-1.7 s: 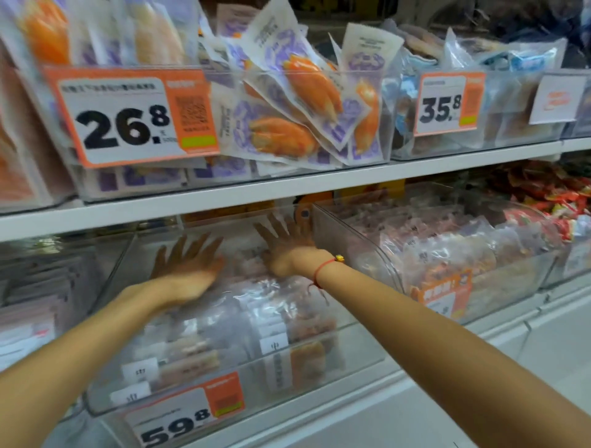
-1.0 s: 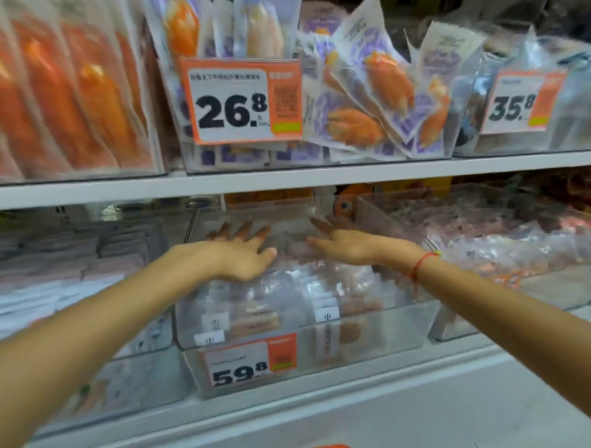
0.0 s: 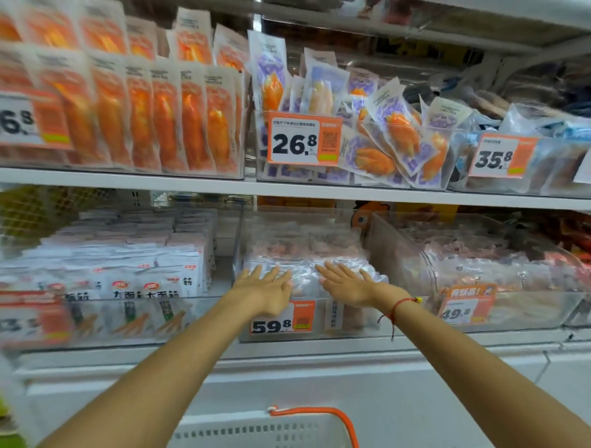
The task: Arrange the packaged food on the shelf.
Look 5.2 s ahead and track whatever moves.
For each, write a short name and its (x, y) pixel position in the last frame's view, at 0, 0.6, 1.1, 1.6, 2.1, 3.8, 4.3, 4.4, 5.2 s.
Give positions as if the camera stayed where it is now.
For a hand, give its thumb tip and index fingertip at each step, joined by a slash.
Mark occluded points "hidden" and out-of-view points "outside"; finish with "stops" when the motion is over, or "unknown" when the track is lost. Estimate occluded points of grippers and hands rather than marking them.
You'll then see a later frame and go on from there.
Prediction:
bunch of white snack packets: (125, 272) (125, 272) (160, 274) (164, 277) (162, 275) (142, 286) (137, 283) (136, 284) (145, 278)
left hand: (289, 280)/(289, 266) (67, 267)/(88, 236) (104, 277)/(108, 276) (140, 279)/(146, 237) (145, 284)/(147, 238) (161, 288)/(173, 230) (163, 289)/(173, 230) (163, 290)/(173, 231) (161, 286)/(176, 237)
right hand: (321, 278)/(316, 264) (150, 273)/(146, 246) (169, 283)/(164, 274) (173, 280)/(179, 240) (157, 274)/(180, 241) (193, 227)/(196, 230) unknown

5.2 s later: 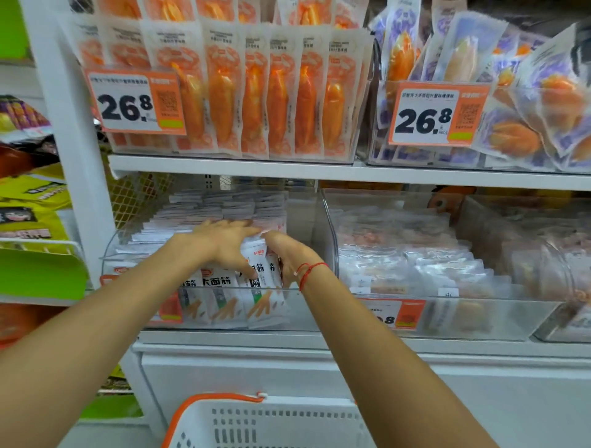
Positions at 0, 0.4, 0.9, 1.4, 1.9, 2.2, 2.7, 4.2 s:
bunch of white snack packets: (222, 259) (226, 258) (222, 262) (205, 262) (214, 258) (219, 253) (233, 263) (220, 258)
left hand: (259, 273)/(265, 223) (268, 275)/(266, 214) (238, 271)/(233, 225) (167, 267)/(175, 226) (171, 265)/(176, 239) (187, 214)/(188, 199) (206, 213)/(206, 201) (215, 257)/(230, 224)
right hand: (265, 240)/(257, 245) (267, 216)/(275, 229) (249, 231)/(255, 241) (219, 272)/(223, 232) (221, 250)/(224, 229) (214, 217)/(228, 193) (216, 216)/(227, 205) (265, 272)/(285, 216)

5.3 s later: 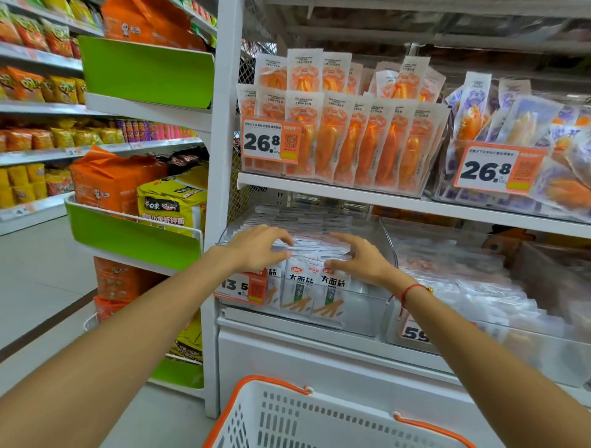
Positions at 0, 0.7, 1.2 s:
left hand: (292, 251)/(293, 243) (270, 258)/(275, 233) (296, 255)/(294, 253)
right hand: (323, 263)/(328, 235) (340, 270)/(347, 244) (341, 264)/(338, 257)

